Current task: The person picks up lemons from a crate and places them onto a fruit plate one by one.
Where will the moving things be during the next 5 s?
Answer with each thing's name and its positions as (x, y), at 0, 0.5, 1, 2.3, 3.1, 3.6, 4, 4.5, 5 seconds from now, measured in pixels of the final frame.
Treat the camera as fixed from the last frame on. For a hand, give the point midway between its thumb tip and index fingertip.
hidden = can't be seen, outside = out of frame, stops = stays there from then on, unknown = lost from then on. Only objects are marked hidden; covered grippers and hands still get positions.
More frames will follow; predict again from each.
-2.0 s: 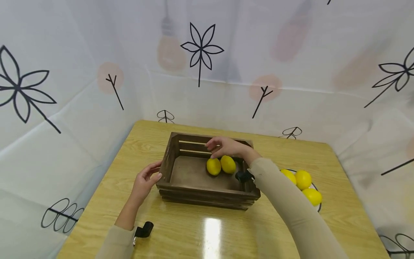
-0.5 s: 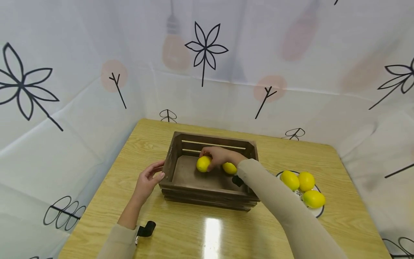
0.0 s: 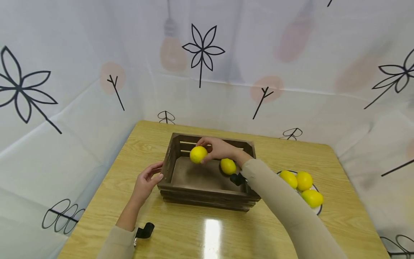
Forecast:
yellow lemon: (199, 155) (207, 140) (216, 136) (261, 145) (284, 157) (295, 167) (298, 177) (296, 190) (291, 194)
right hand: (204, 155) (213, 141) (223, 136) (269, 146) (291, 158) (302, 168) (305, 178) (304, 191) (298, 193)

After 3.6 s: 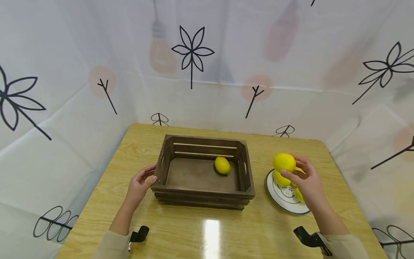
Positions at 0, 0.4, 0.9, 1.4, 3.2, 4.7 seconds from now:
yellow lemon: (284, 163) (288, 174) (287, 186) (283, 190) (275, 190) (275, 190)
right hand: (291, 164) (295, 174) (296, 187) (291, 190) (291, 184) (281, 160)

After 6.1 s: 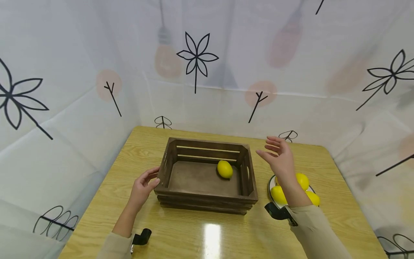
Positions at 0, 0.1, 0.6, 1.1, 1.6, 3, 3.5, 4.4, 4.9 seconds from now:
yellow lemon: (224, 169) (224, 169) (224, 169) (224, 169) (224, 169) (223, 170) (212, 181) (199, 160) (199, 149)
right hand: (269, 144) (266, 142) (255, 139) (243, 136) (231, 138) (223, 165) (215, 178) (202, 158) (204, 147)

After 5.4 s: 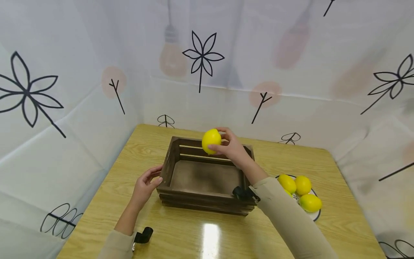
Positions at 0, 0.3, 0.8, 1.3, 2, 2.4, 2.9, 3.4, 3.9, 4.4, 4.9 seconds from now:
yellow lemon: (212, 142) (221, 142) (233, 145) (251, 147) (279, 160) (291, 169) (299, 180) (299, 189) (301, 198) (302, 205) (301, 208)
right hand: (217, 138) (227, 138) (241, 141) (258, 144) (287, 156) (299, 167) (308, 177) (309, 187) (309, 196) (312, 203) (310, 206)

